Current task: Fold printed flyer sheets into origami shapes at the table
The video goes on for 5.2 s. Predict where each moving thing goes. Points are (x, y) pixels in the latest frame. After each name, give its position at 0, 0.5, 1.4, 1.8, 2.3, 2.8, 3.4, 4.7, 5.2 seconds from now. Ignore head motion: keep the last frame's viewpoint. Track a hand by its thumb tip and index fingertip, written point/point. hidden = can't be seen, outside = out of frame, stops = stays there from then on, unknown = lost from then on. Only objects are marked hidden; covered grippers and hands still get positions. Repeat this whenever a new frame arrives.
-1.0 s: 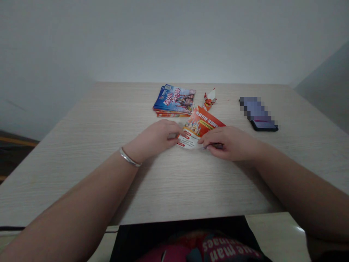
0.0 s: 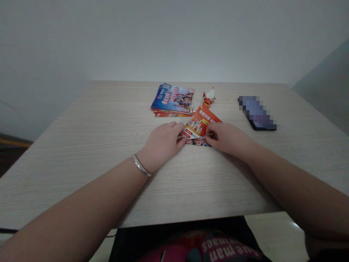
left hand: (187, 138)/(181, 137) (187, 147)/(194, 142) (183, 159)/(190, 139) (185, 158)/(188, 140) (184, 157)/(189, 140) (185, 160)/(191, 141) (185, 159)/(188, 142) (186, 159)/(187, 142) (185, 159)/(185, 142)

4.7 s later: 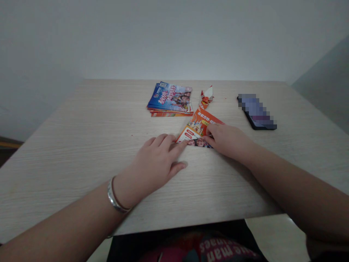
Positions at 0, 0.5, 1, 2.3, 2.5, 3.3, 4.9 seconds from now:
left hand: (185, 165)/(186, 145) (185, 165)/(184, 145) (183, 163)/(179, 148) (193, 164)/(189, 142) (194, 166)/(191, 142) (196, 164)/(194, 144) (178, 149)/(170, 152)
right hand: (203, 136)/(209, 138) (204, 135)/(208, 137) (204, 136)/(209, 139) (203, 127)/(203, 128) (205, 127)/(205, 129) (209, 141)/(197, 139) (233, 132)/(234, 138)

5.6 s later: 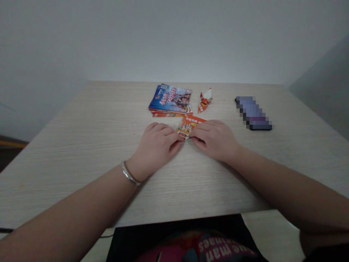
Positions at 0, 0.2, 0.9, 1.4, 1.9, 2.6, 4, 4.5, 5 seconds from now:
orange printed flyer sheet: (192, 127) (190, 127) (188, 125) (189, 127) (185, 131) (190, 130) (190, 132) (186, 133) (205, 152)
left hand: (182, 141)/(178, 143) (183, 140)/(179, 142) (173, 137)/(169, 142) (173, 137)/(169, 145) (181, 143)/(178, 146) (170, 141)/(167, 145) (183, 144)/(178, 147) (190, 150)/(185, 146) (188, 155)/(192, 148)
right hand: (193, 138)/(190, 138) (191, 138)/(189, 138) (209, 129)/(207, 131) (210, 126)/(206, 123) (185, 143)/(186, 144) (209, 127)/(208, 130) (208, 130)/(203, 132) (198, 134)/(197, 133) (196, 139)/(188, 129)

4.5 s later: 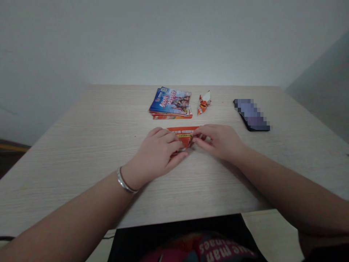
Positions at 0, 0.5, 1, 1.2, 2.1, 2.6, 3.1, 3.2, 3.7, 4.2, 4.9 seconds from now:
orange printed flyer sheet: (184, 138) (202, 155) (187, 148) (189, 148) (177, 141) stops
left hand: (187, 153)/(184, 150) (186, 158)/(190, 151) (175, 147)/(179, 139) (181, 153)/(186, 143) (181, 171)/(182, 149) (177, 146)/(176, 148) (173, 141)/(170, 144) (173, 141)/(170, 145) (171, 139)/(168, 141) (173, 141)/(172, 140) (176, 146)/(175, 139)
right hand: (196, 139)/(194, 137) (194, 142)/(186, 133) (201, 143)/(193, 139) (202, 140)/(194, 140) (197, 149)/(196, 151) (198, 148)/(196, 150) (193, 151)/(192, 150) (192, 150)/(192, 150) (189, 148)/(185, 146) (189, 147)/(190, 148) (190, 147)/(190, 148)

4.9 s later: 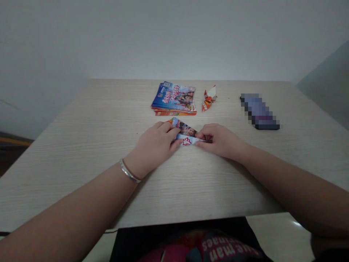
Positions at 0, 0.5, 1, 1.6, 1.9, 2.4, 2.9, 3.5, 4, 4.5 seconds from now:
left hand: (182, 141)/(179, 134) (181, 141)/(176, 136) (178, 137)/(174, 137) (178, 137)/(173, 136) (175, 137)/(173, 133) (184, 152)/(187, 140) (186, 163)/(191, 143) (186, 166)/(191, 141) (186, 166)/(191, 141) (185, 167)/(195, 145)
right hand: (196, 143)/(197, 144) (202, 143)/(204, 145) (213, 142)/(211, 143) (199, 139)/(197, 138) (195, 141)/(191, 141) (198, 134)/(196, 136) (195, 134)/(198, 136) (193, 134)/(198, 134) (197, 137)/(200, 138) (191, 134)/(199, 141)

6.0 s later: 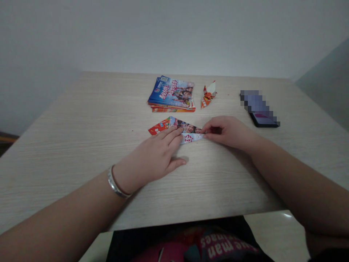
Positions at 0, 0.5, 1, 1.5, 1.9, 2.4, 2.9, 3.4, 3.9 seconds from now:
orange printed flyer sheet: (179, 131) (174, 131) (172, 132) (171, 132) (170, 131) stops
left hand: (188, 164)/(184, 136) (187, 165)/(188, 139) (187, 168)/(193, 142) (187, 167)/(193, 141) (188, 167)/(190, 138) (190, 168)/(192, 138) stops
right hand: (204, 136)/(201, 136) (200, 137)/(194, 135) (197, 139)/(195, 138) (199, 138)/(195, 139) (205, 135)/(201, 137) (206, 136)/(202, 138) (210, 136)/(210, 138) (199, 135)/(200, 136) (205, 137)/(201, 139)

